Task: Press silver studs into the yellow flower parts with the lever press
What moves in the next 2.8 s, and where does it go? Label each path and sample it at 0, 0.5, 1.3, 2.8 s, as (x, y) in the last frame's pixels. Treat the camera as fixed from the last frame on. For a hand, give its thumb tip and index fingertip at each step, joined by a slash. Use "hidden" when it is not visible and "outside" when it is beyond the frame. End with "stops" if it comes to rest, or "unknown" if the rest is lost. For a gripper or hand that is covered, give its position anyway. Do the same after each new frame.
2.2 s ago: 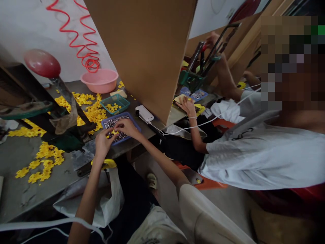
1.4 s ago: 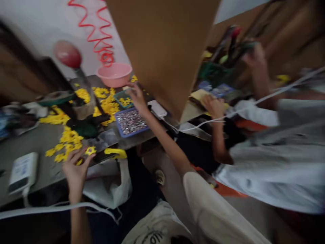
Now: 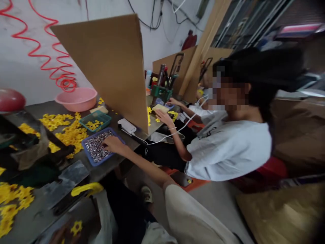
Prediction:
yellow flower part: hidden hidden (93, 176) (57, 205)
right hand: (103, 148)/(102, 146) (102, 150)/(103, 148) (90, 162)/(94, 161) (83, 111)/(78, 113)

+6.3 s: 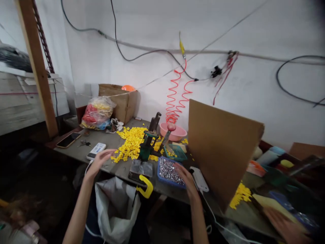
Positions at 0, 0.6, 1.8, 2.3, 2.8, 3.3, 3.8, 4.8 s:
handful of yellow flower parts: hidden (117, 154) (116, 150) (118, 145) (128, 150) (131, 154) (134, 162) (136, 164)
left hand: (113, 154)/(114, 149) (120, 160)/(122, 156) (119, 154)/(119, 151) (121, 143)/(122, 139) (132, 152)/(129, 148) (135, 156)/(133, 152) (139, 164)/(137, 161) (140, 165)/(139, 163)
right hand: (169, 164)/(171, 162) (169, 174)/(170, 169) (172, 170)/(170, 170) (173, 169)/(171, 168) (171, 169)/(169, 167) (172, 168)/(170, 167) (172, 165)/(169, 165) (159, 161)/(157, 160)

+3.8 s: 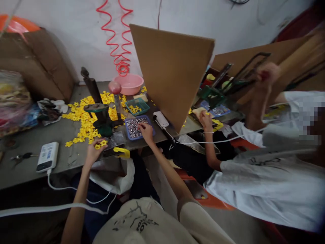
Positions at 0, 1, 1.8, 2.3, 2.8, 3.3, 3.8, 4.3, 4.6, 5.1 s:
press lever with red ball knob: (115, 87) (115, 87) (116, 88) (126, 120) (119, 89) (119, 89) (119, 89) (119, 89) (119, 89) (117, 89)
handful of yellow flower parts: (101, 144) (103, 145) (109, 142) (109, 141) (104, 164) (97, 150) (106, 148) (108, 148) (107, 147) (109, 142)
left hand: (107, 144)/(104, 141) (108, 144)/(106, 141) (112, 144)/(109, 140) (112, 144)/(108, 140) (108, 162)/(108, 154) (100, 150)/(97, 146) (113, 148)/(110, 143) (113, 147)/(111, 144) (111, 147)/(109, 143) (111, 143)/(109, 141)
right hand: (137, 125)/(135, 127) (123, 130)/(122, 130) (107, 66)/(100, 83) (113, 116)/(115, 126) (134, 130)/(134, 127) (133, 126)/(133, 127) (108, 143)/(110, 144) (111, 144)/(111, 145) (117, 137)/(114, 137) (127, 82)/(112, 88)

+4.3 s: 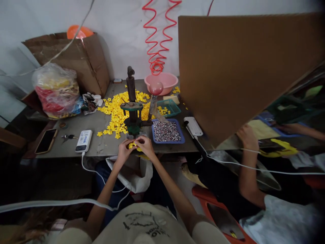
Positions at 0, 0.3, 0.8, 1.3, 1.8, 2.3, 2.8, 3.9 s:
handful of yellow flower parts: (132, 145) (131, 143) (133, 139) (126, 154) (128, 151) (137, 144) (137, 144) (132, 140)
left hand: (137, 145)/(136, 141) (135, 144)/(133, 140) (135, 140)/(134, 137) (130, 154)/(130, 149) (130, 153)/(131, 150) (142, 146)/(138, 139) (142, 149)/(139, 140) (135, 142)/(132, 138)
right hand: (135, 141)/(135, 142) (143, 136)/(140, 136) (173, 81)/(152, 86) (162, 126)/(161, 123) (164, 131)/(163, 131) (147, 137)/(147, 137) (139, 142)/(139, 143) (178, 87)/(165, 87)

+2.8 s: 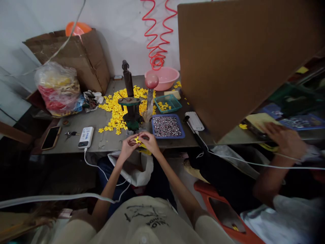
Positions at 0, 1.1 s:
left hand: (141, 144)/(139, 136) (135, 138)/(133, 134)
right hand: (138, 138)/(139, 139) (175, 81)/(162, 81)

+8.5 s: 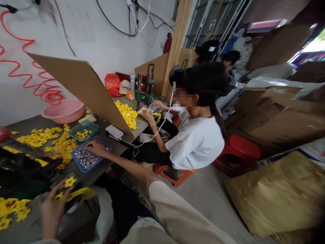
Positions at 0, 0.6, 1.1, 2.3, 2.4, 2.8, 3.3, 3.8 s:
press lever with red ball knob: (4, 134) (4, 134) (4, 134) (24, 133) (40, 157) (37, 125) stops
handful of yellow flower parts: (68, 184) (84, 162) (83, 163) (55, 196) (56, 196) (57, 229) (43, 227) (76, 182)
left hand: (73, 180)/(71, 176) (88, 160)/(86, 156) (89, 160)/(86, 156) (60, 196)/(53, 195) (60, 196)/(54, 195) (62, 225)/(54, 217) (47, 222)/(47, 215) (82, 182)/(78, 179)
right hand: (86, 148)/(86, 148) (84, 156)/(87, 154) (83, 158)/(87, 157) (14, 118)/outside (13, 147)/(7, 182) (76, 163)/(76, 160) (87, 158)/(88, 157) (78, 163)/(80, 161)

